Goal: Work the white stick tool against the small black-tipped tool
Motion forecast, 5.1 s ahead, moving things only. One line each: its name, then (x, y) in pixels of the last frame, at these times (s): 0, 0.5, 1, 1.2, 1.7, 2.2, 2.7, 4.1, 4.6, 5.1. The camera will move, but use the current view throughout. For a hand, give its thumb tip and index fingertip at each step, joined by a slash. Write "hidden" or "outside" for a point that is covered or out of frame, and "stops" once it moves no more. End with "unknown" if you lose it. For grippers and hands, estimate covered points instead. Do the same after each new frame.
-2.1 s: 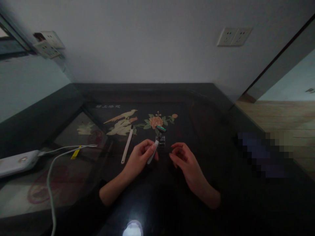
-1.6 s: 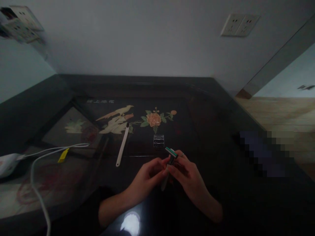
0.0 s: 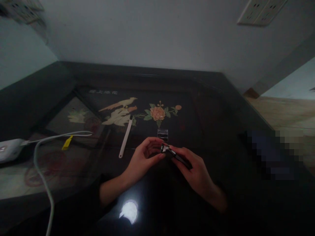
razor handle, silver and black: (177, 156) (177, 156) (175, 155) (175, 155) (182, 143) (185, 143) (185, 144) hidden (180, 141) (180, 141)
green razor cartridge: (162, 149) (162, 149) (162, 149) (162, 149) (162, 147) (162, 149) (163, 149) (170, 164) hidden hidden
left hand: (166, 156)/(162, 143) (166, 156)/(161, 143) (166, 156)/(162, 144) (165, 154)/(161, 143) (166, 154)/(161, 138) (167, 156)/(164, 140) (167, 157)/(165, 143) (172, 176)/(174, 158) (167, 160)/(169, 146) unknown
right hand: (174, 159)/(168, 150) (176, 159)/(166, 148) (177, 159)/(167, 148) (177, 159)/(167, 147) (181, 148)/(178, 131) (183, 144)/(180, 134) (185, 145)/(181, 138) (165, 133)/(162, 139) (121, 134)/(126, 129) unknown

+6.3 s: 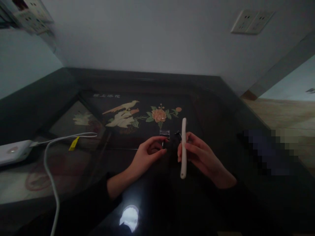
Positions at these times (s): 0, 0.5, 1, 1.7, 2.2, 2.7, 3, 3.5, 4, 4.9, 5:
green razor cartridge: (163, 144) (167, 152) (169, 152) (172, 151) (170, 156) (170, 156) (170, 157) (170, 156) (169, 157) (164, 148) (162, 143)
white toothbrush: (184, 148) (176, 149) (172, 161) (184, 149) (184, 154) (178, 155) (179, 156) (178, 155) (177, 156) (177, 146) (178, 144)
left hand: (168, 151)/(167, 140) (171, 158)/(170, 149) (170, 161)/(172, 154) (167, 151)/(167, 147) (165, 157)/(167, 152) (169, 158)/(165, 154) (169, 161)/(165, 154) (169, 160)/(166, 154) (169, 160)/(166, 154) (166, 154)/(161, 146) (163, 151)/(157, 143)
right hand: (183, 144)/(185, 142) (172, 158)/(168, 151) (171, 158)/(166, 157) (175, 152)/(177, 152) (172, 156)/(174, 156) (170, 157)/(170, 153) (171, 157)/(171, 156) (171, 157)/(171, 156) (171, 157)/(172, 156) (177, 150)/(172, 146) (180, 146)/(174, 144)

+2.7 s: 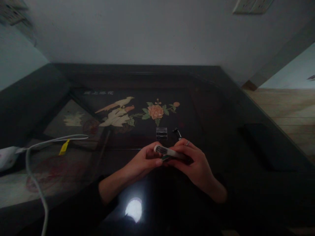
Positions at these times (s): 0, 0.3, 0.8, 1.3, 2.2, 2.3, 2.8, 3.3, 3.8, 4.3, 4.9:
green razor cartridge: (166, 158) (167, 159) (167, 158) (166, 159) (160, 149) (157, 144) (153, 143) (151, 140) stops
white toothbrush: (176, 155) (177, 156) (176, 155) (176, 156) (175, 146) (175, 143) (172, 144) stops
left hand: (165, 162)/(161, 155) (165, 165)/(162, 156) (165, 164)/(163, 156) (165, 164)/(163, 155) (161, 157)/(156, 147) (159, 154)/(152, 144) (156, 152)/(148, 137) (154, 147)/(148, 136) (153, 146)/(147, 137) stops
right hand: (167, 159)/(167, 155) (168, 159)/(168, 157) (168, 158)/(168, 157) (168, 158)/(169, 157) (174, 150)/(169, 146) (178, 146)/(171, 144) (175, 149)/(170, 145) (175, 150)/(170, 144) stops

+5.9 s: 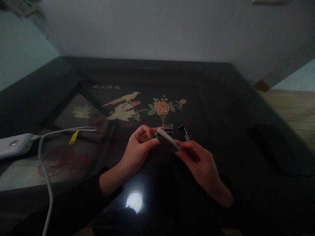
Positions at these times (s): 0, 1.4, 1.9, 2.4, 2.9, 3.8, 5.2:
white toothbrush: (176, 146) (176, 141) (176, 143) (172, 152) (174, 147) (173, 149) (172, 149)
right hand: (177, 152)/(174, 146) (178, 148)/(173, 139) (178, 149)/(173, 141) (173, 158)/(167, 149) (175, 153)/(170, 145) (174, 155)/(168, 147) (174, 155)/(168, 147)

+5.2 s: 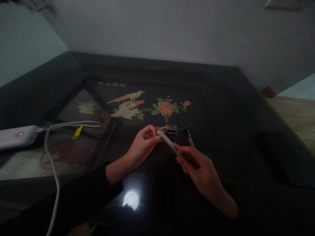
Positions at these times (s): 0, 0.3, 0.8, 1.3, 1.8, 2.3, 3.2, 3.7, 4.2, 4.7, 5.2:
white toothbrush: (176, 151) (181, 144) (178, 148) (177, 149) (179, 145) (178, 149) (179, 144) (176, 151) (177, 149) (181, 144) (177, 151)
right hand: (177, 157)/(172, 149) (181, 151)/(177, 142) (178, 155)/(173, 146) (178, 156)/(173, 148) (180, 152)/(176, 143) (178, 155)/(173, 146) (181, 152)/(176, 143) (177, 157)/(172, 149) (179, 155)/(173, 147) (181, 151)/(177, 142) (177, 158)/(172, 149)

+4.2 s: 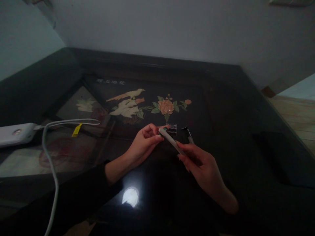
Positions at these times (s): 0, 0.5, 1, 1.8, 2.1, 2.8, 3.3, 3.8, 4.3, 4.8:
white toothbrush: (178, 148) (181, 142) (177, 150) (178, 147) (181, 144) (180, 144) (179, 145) (177, 150) (180, 144) (181, 143)

